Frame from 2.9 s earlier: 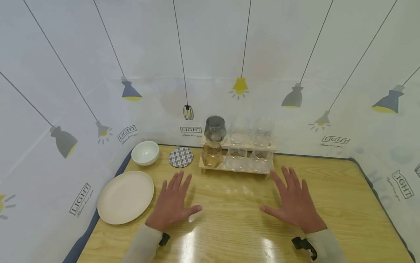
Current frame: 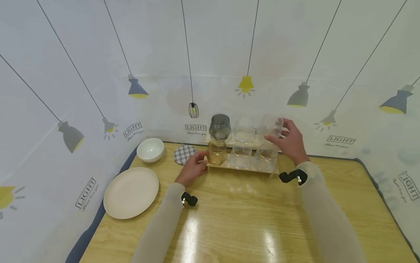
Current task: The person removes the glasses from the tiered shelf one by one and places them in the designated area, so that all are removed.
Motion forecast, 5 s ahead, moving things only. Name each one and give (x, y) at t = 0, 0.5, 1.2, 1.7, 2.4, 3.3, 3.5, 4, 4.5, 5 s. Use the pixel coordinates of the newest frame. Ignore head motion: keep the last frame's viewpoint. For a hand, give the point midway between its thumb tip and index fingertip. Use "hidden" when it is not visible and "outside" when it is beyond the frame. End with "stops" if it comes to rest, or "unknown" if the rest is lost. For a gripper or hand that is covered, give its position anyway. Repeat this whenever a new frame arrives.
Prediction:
iridescent clear glass: (270, 129) (269, 139) (235, 171) (211, 183) stops
right hand: (270, 127) (268, 139) (234, 169) (211, 180) (212, 182) (223, 166) (229, 157) (246, 128) (244, 121) (243, 122)

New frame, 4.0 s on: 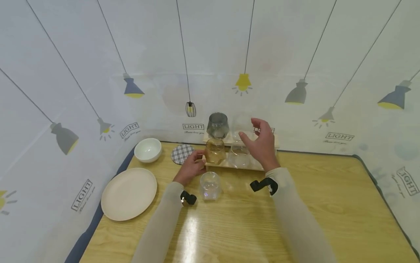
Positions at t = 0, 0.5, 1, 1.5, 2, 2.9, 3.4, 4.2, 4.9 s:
clear faceted glass: (241, 128) (242, 126) (242, 126) (246, 124) (245, 136) (241, 181) (238, 188) stops
right hand: (244, 126) (242, 120) (241, 121) (245, 118) (245, 131) (239, 176) (236, 182) (239, 178) (241, 147)

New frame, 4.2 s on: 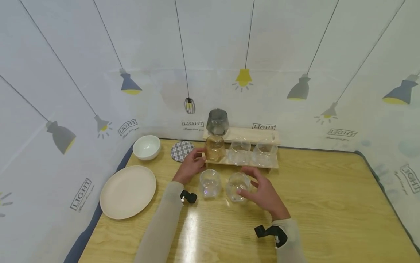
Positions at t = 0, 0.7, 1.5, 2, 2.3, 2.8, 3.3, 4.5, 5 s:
smoky gray glass: (218, 122) (218, 122) (218, 122) (217, 122) (218, 119) (227, 121) (244, 142) (266, 189) (267, 189)
right hand: (239, 176) (241, 145) (222, 115) (218, 121) (217, 119) (227, 119) (242, 140) (263, 184) (264, 184)

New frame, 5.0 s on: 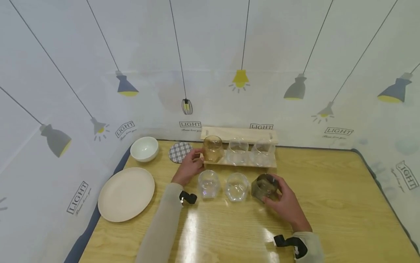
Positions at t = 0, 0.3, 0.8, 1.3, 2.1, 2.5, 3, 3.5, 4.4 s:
gold-rimmed clear glass: (262, 153) (262, 153) (262, 153) (263, 153) (266, 154) (257, 166) (232, 192) (209, 211) (204, 216)
right hand: (263, 183) (264, 180) (271, 157) (262, 150) (263, 151) (255, 163) (230, 189) (209, 206) (207, 210)

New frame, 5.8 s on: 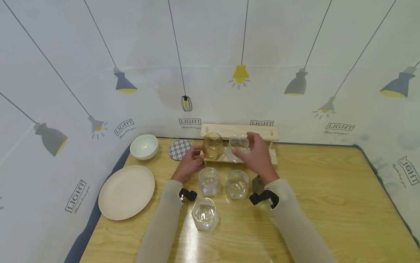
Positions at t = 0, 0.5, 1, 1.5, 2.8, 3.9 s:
gold-rimmed clear glass: (238, 148) (238, 148) (240, 149) (244, 167) (240, 216) (239, 217)
right hand: (239, 141) (236, 143) (239, 143) (243, 163) (238, 210) (240, 197)

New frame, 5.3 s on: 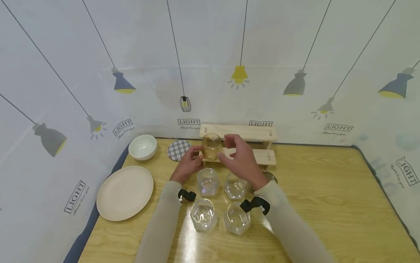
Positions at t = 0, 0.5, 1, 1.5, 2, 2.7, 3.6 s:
amber glass: (212, 146) (212, 146) (212, 147) (214, 148) (229, 159) (261, 194) (270, 219)
right hand: (221, 144) (212, 140) (211, 142) (212, 143) (225, 154) (258, 189) (265, 210)

